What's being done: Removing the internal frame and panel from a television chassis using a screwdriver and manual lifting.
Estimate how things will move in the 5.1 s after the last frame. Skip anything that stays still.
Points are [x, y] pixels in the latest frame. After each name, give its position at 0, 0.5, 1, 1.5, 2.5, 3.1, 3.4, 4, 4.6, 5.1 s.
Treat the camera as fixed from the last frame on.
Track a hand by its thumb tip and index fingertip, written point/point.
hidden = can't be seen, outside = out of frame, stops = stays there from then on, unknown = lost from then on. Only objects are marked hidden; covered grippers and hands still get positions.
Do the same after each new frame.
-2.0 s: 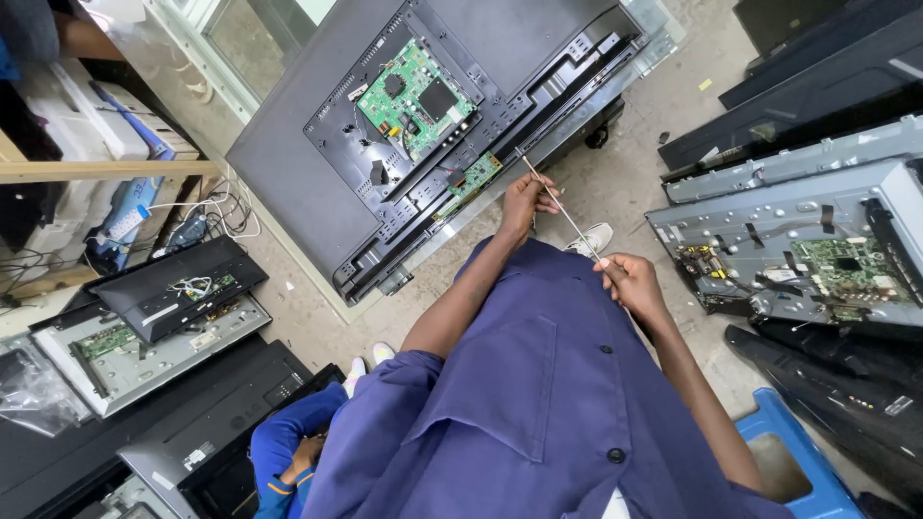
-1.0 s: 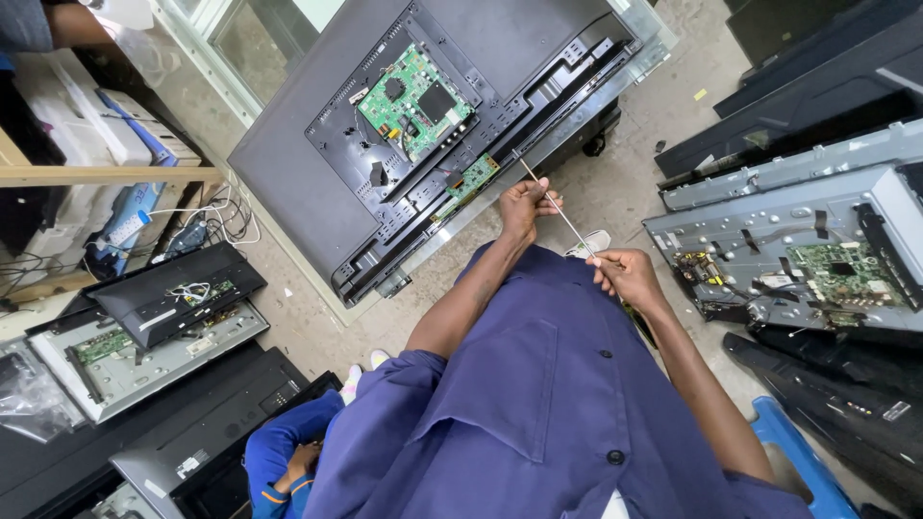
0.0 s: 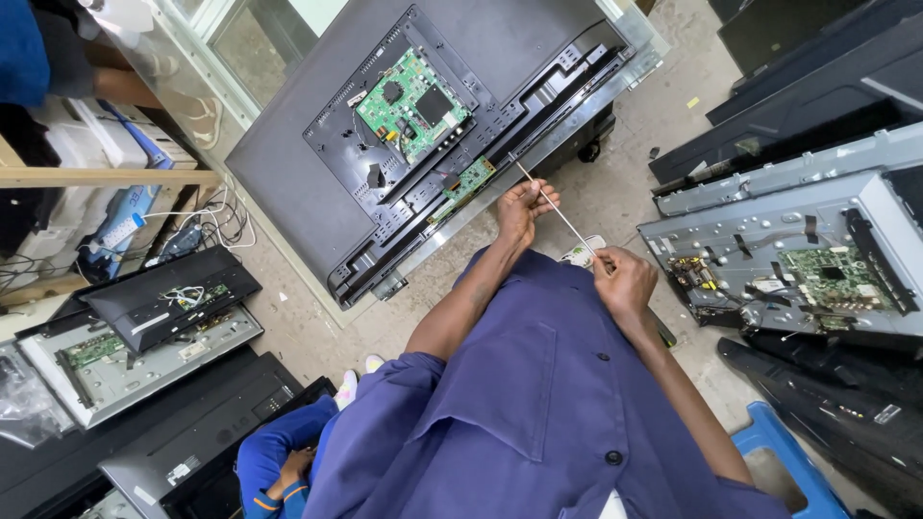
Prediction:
long screwdriver with black and yellow handle: [591, 252] [592, 255] [593, 246] [600, 245] [599, 247] [604, 253] [617, 260] [683, 214] [696, 149] [702, 151]
left hand: [538, 181]/[544, 182] [538, 182]/[546, 180] [533, 181]/[544, 176] [532, 179]/[546, 174] [533, 177]/[545, 171] [535, 180]/[545, 170] [531, 168]/[550, 166] [598, 138]/[615, 130] [645, 62]/[664, 69] [645, 56]/[641, 67]
right hand: [595, 257]/[597, 251] [655, 311]/[642, 328] [666, 312]/[669, 302] [698, 307]/[666, 295] [672, 314]/[675, 299] [673, 323]/[671, 309] [688, 334]/[685, 320] [757, 298]/[750, 288] [764, 230]/[754, 223] [788, 212]/[772, 222]

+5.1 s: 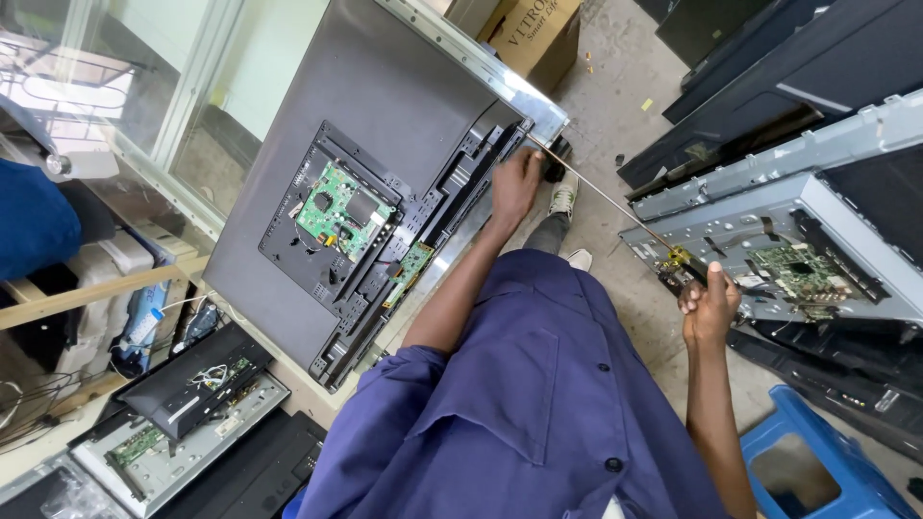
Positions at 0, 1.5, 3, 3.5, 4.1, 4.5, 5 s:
left hand: [541, 153]/[543, 158] [513, 158]/[525, 141] [532, 149]/[518, 142] [534, 146]/[517, 142] [535, 147]/[518, 142] [535, 147]/[518, 142] [525, 148]/[517, 142]
right hand: [716, 265]/[704, 275] [712, 275]/[730, 255] [702, 271]/[683, 268] [703, 273]/[684, 270] [707, 271]/[693, 269] [732, 277]/[705, 265] [716, 277]/[718, 263]

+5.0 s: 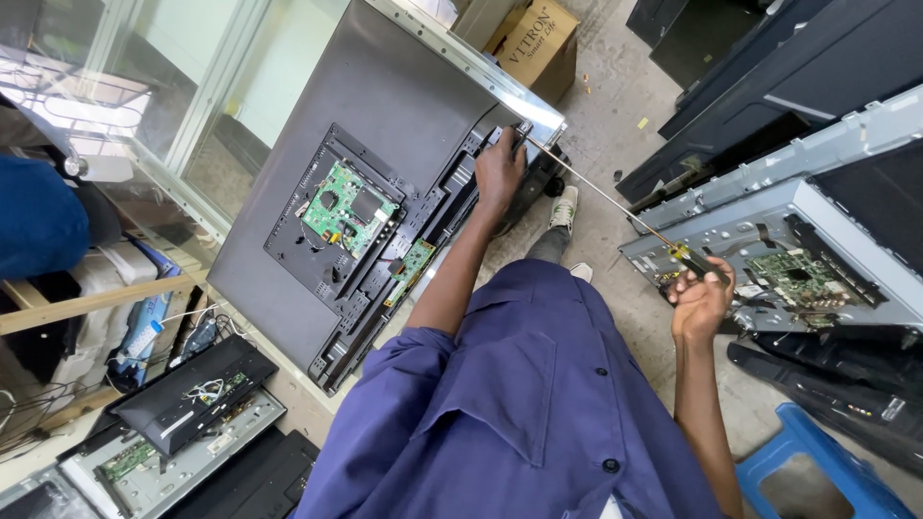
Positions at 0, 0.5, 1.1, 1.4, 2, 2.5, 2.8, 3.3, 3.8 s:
long screwdriver with black and yellow handle: [625, 212] [626, 216] [634, 213] [634, 218] [645, 254] [638, 270] [631, 278] [578, 304] [502, 345]
left hand: [524, 148]/[516, 142] [521, 147]/[518, 137] [527, 142]/[532, 137] [527, 142]/[531, 135] [530, 131]/[532, 127] [538, 132]/[534, 130] [533, 124]/[530, 143] [478, 243]/[481, 249] [418, 316]/[433, 305]
right hand: [713, 270]/[714, 257] [709, 273]/[716, 258] [709, 268]/[723, 254] [713, 271]/[716, 261] [735, 333]/[721, 322] [726, 344]/[714, 333] [713, 348]/[705, 338] [682, 349]/[667, 343] [599, 368]/[586, 365]

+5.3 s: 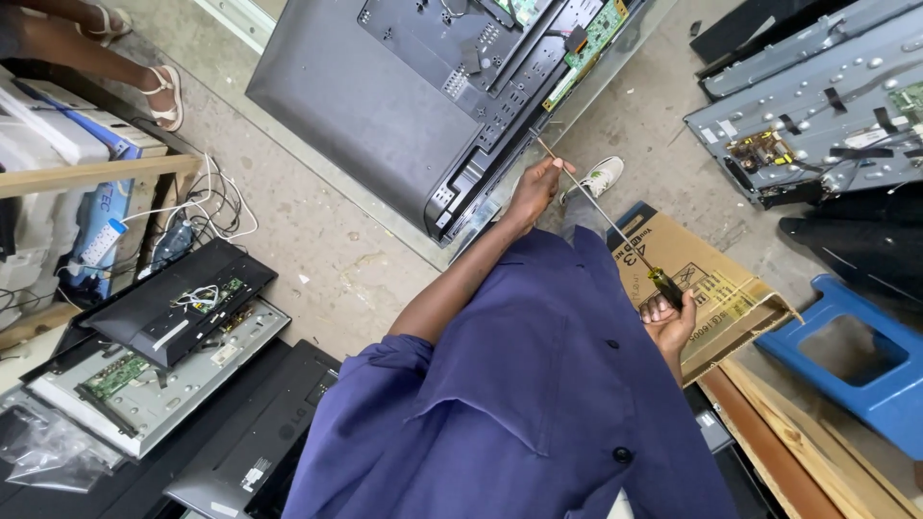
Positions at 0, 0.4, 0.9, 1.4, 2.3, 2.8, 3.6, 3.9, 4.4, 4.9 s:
long screwdriver with black and yellow handle: [610, 222] [613, 219] [625, 217] [631, 216] [636, 218] [633, 222] [635, 221] stops
left hand: [557, 162]/[573, 169] [560, 160]/[576, 167] [562, 155]/[577, 164] [528, 176]/[529, 158] [519, 175]/[525, 155] stops
right hand: [692, 293]/[664, 299] [705, 286]/[678, 291] [725, 275]/[699, 287] [707, 282]/[722, 276] [746, 276]/[721, 263] [726, 278]/[710, 265] [727, 282]/[731, 266] [731, 281]/[731, 271] [749, 278]/[727, 266] [736, 280]/[737, 266]

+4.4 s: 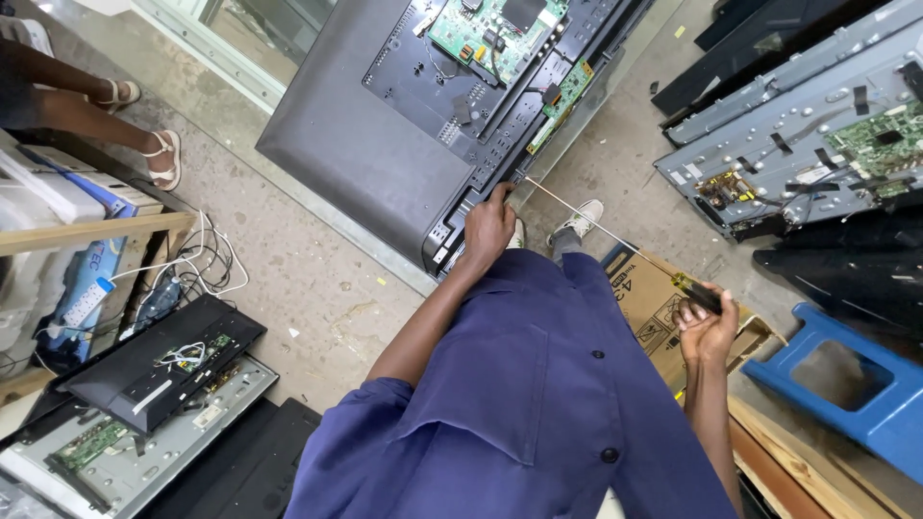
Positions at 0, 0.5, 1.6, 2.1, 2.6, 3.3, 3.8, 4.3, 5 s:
long screwdriver with black and yellow handle: [625, 244] [623, 244] [630, 243] [634, 241] [625, 248] [567, 329] [574, 365] [551, 376] [533, 361]
left hand: [508, 208]/[513, 190] [509, 209]/[514, 190] [510, 210]/[512, 191] [511, 209]/[514, 191] [508, 218]/[512, 190] [479, 235]/[486, 253] [478, 289]/[485, 293] [485, 300]/[485, 325] [484, 296]/[473, 320]
right hand: [728, 291]/[707, 282] [717, 294]/[716, 281] [637, 233]/[620, 239] [645, 230]/[622, 232] [617, 242]/[615, 237] [565, 323]/[565, 315] [567, 357]/[564, 349] [553, 380]/[545, 361] [585, 400]/[592, 405]

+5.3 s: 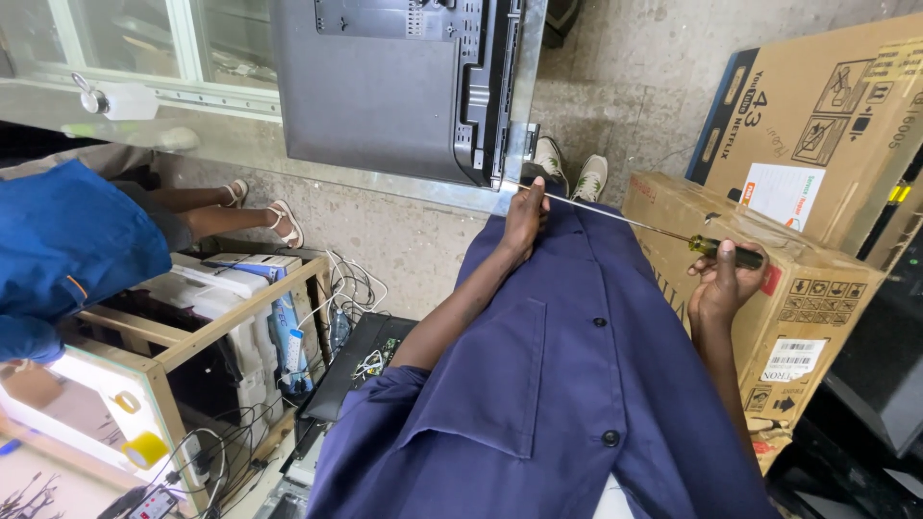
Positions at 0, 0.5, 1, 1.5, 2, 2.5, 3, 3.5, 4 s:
long screwdriver with black and yellow handle: [635, 222] [648, 217] [647, 210] [647, 208] [652, 209] stops
left hand: [539, 176]/[543, 209] [539, 192]/[532, 221] [487, 197]/[496, 178] [492, 194]/[501, 177] [503, 196]/[501, 179] stops
right hand: [728, 241]/[743, 245] [747, 231]/[756, 233] [754, 228]/[765, 221] [788, 209]/[751, 219] [760, 229]/[776, 209] [745, 222]/[734, 208] [643, 183]/[624, 203] [633, 209]/[626, 201] [634, 195]/[627, 203]

